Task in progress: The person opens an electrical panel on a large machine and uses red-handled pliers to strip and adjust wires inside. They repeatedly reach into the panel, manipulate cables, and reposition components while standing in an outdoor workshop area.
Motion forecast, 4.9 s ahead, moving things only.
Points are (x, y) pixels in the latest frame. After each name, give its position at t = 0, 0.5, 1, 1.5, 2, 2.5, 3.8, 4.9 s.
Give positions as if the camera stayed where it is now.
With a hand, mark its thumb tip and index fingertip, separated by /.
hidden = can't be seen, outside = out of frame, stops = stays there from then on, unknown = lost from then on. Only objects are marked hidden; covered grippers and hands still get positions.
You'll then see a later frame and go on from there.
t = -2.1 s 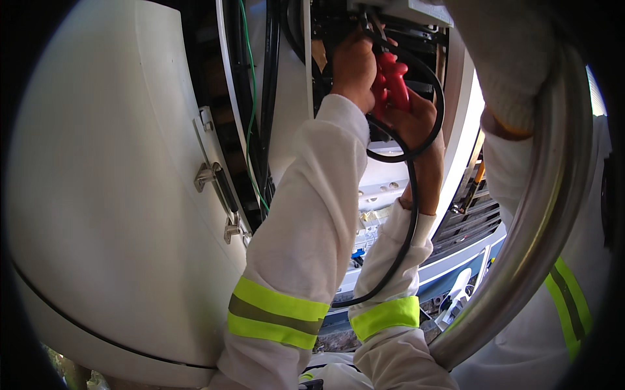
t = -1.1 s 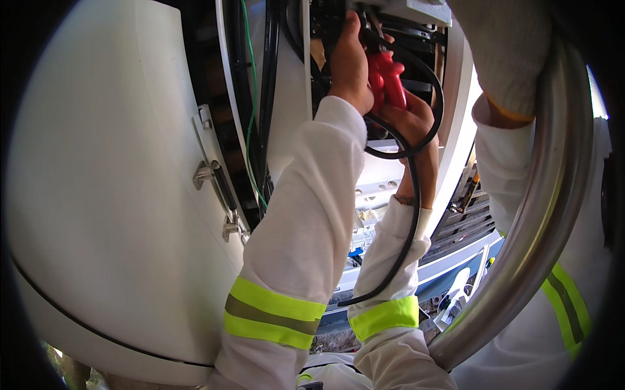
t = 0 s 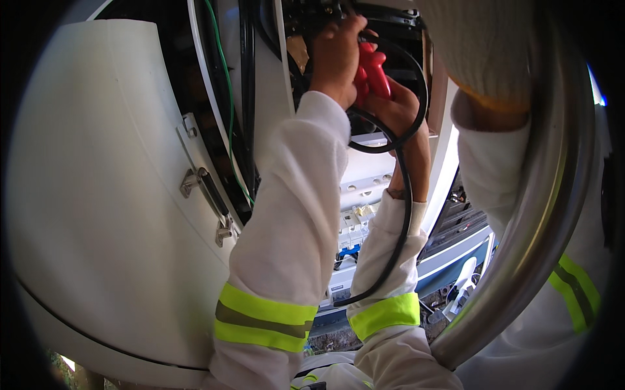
red-handled pliers: (371, 66) (368, 68) (367, 75) (364, 74) (364, 73) (363, 73) (370, 77) (453, 185)
thick black cable: (409, 136) (407, 138) (402, 141) (396, 141) (392, 143) (394, 144) (411, 142) (330, 189)
left hand: (359, 18)/(363, 26) (365, 24)/(361, 31) (365, 27)/(369, 34) (349, 18)/(336, 22) (347, 16)/(344, 23) (347, 17)/(344, 18) (341, 26)/(335, 22) (433, 93)/(431, 130)
right hand: (360, 100)/(358, 81) (349, 103)/(349, 83) (357, 109)/(357, 94) (355, 109)/(355, 92) (355, 109)/(354, 92) (353, 105)/(355, 91) (366, 108)/(361, 101) (415, 222)/(455, 181)

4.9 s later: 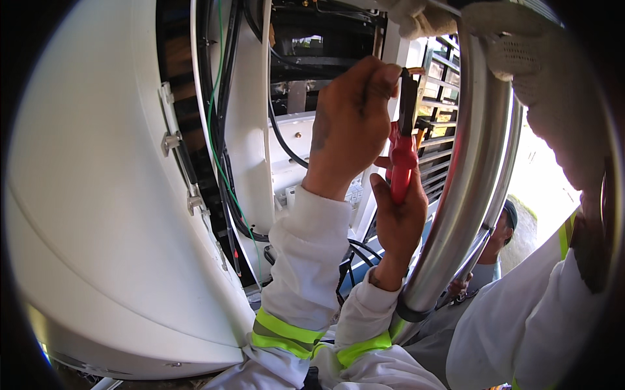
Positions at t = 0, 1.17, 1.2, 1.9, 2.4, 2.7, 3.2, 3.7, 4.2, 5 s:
red-handled pliers: (403, 144) (418, 189) (417, 190) (425, 184) (429, 180) (415, 147) (353, 61) (429, 122) (358, 98) (296, 49)
thick black cable: (293, 156) (311, 173) (310, 172) (312, 163) (311, 157) (309, 145) (309, 137) (389, 117) stops
thin white wire: hidden hidden hidden hidden hidden hidden hidden (332, 10) (348, 16) (355, 16)
left hand: (394, 65)/(389, 94) (425, 137)/(420, 135) (425, 140)/(421, 137) (426, 116)/(420, 120) (422, 99)/(415, 114) (436, 77)/(433, 65) (441, 78)/(435, 77) (329, 10)/(330, 11) (336, 26)/(337, 16) (337, 17)/(341, 11)
right hand: (373, 178)/(405, 142) (385, 204)/(405, 179) (385, 206)/(403, 181) (393, 200)/(416, 182) (397, 194)/(414, 181) (398, 169)/(415, 134) (366, 99)/(364, 84) (406, 140)/(411, 131) (369, 118)/(335, 103) (284, 35)/(292, 29)

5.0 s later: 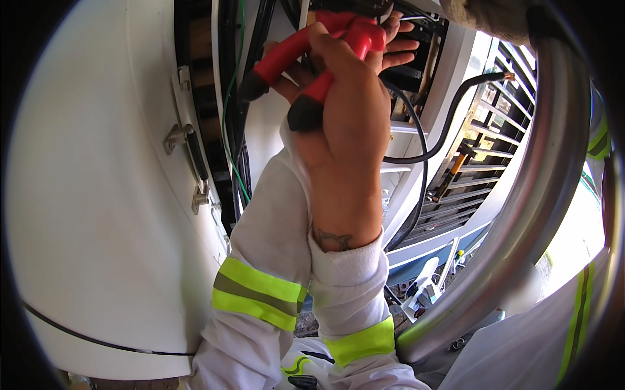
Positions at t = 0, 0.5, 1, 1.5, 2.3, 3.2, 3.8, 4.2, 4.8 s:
red-handled pliers: (334, 47) (329, 46) (331, 42) (337, 49) (331, 41) (327, 45) (426, 84) (399, 42) (465, 5)
left hand: (390, 16)/(396, 9) (389, 19)/(397, 14) (386, 30)/(396, 24) (388, 57)/(399, 48) (360, 39)/(375, 35) (368, 37)/(388, 34) (366, 0)/(387, 2) (369, 6)/(383, 9) (393, 8)/(394, 4)
right hand: (319, 28)/(332, 21) (308, 28)/(320, 21) (304, 37)/(312, 22) (323, 53)/(365, 19) (319, 48)/(321, 36) (316, 30)/(332, 17) (398, 99)/(398, 106) (393, 64)/(405, 63) outside/(486, 9)

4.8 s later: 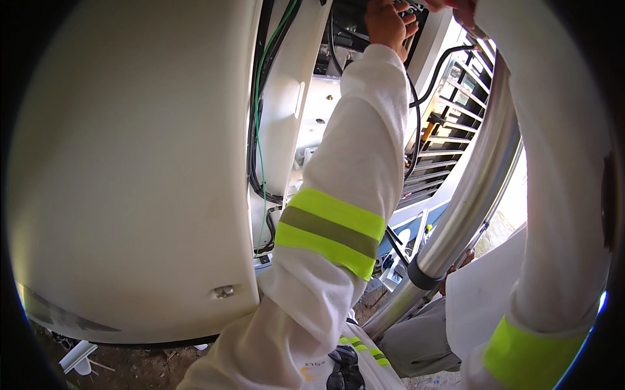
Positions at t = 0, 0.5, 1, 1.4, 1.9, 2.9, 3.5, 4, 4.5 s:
red-handled pliers: (451, 5) (448, 4) hidden hidden hidden (407, 21) (369, 34) (356, 30) (366, 32)
thin white wire: hidden hidden hidden hidden hidden hidden (413, 9) (424, 15) (420, 20)
left hand: outside (394, 1)/outside outside outside (384, 5)/(390, 4) outside outside/(383, 9) (412, 23)/(399, 16) (418, 33)/(405, 26)
right hand: (449, 0)/(465, 8) outside outside outside outside (372, 17)/(374, 17) (336, 46)/(330, 44) (320, 33)/(314, 27) (336, 32)/(324, 25)

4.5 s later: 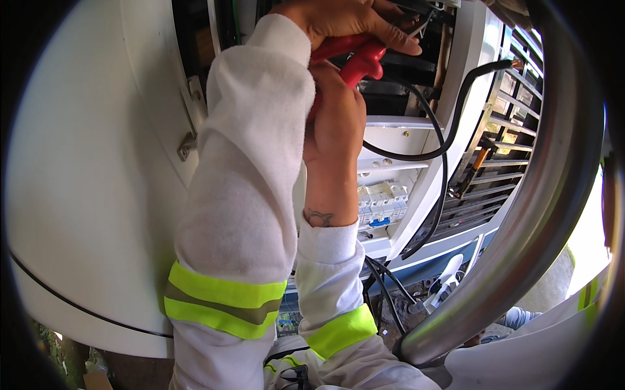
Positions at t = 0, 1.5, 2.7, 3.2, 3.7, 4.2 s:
red-handled pliers: (359, 57) (353, 79) (483, 179) (466, 95) (397, 11) (417, 6)
thick black cable: (440, 151) (440, 151) (353, 139) (416, 114) (411, 111) (405, 111)
thin white wire: (421, 25) (420, 24) (389, 10) (389, 10) hidden hidden
left hand: (426, 48)/(409, 38) outside/(408, 23) (479, 51)/(470, 58) (342, 7)/(362, 21) (355, 14)/(368, 13) (360, 6)/(371, 7)
right hand: (316, 68)/(304, 59) (308, 98)/(303, 86) (446, 170)/(471, 159) (429, 92)/(448, 75) (382, 21)/(399, 3) (386, 15)/(404, 8)

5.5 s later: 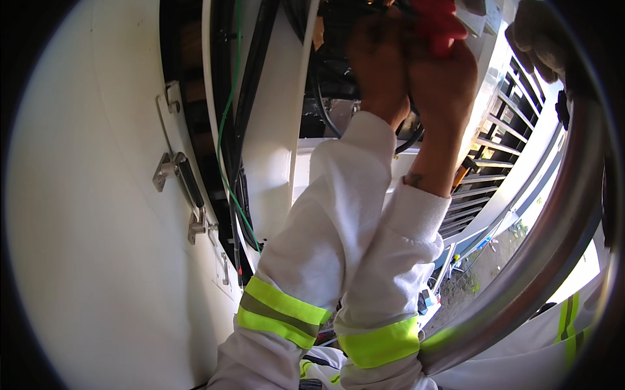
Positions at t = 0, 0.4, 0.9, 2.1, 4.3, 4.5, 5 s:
red-handled pliers: (436, 23) (504, 101) (487, 100) (479, 65) (487, 61) (491, 61) (485, 64)
thick black cable: (412, 139) (413, 142) (396, 147) (405, 141) (406, 146) (405, 143) (409, 134)
left hand: (395, 18)/(397, 19) (391, 6)/(389, 25) (377, 5)/(380, 16) outside/(394, 9) outside/(399, 9) outside/(387, 8) (377, 3)/(393, 15)
right hand: (408, 32)/(427, 25) (488, 92)/(493, 75) (476, 69)/(474, 67) (453, 41)/(457, 39) (453, 44)/(460, 40) (453, 38)/(472, 41) (451, 40)/(468, 43)

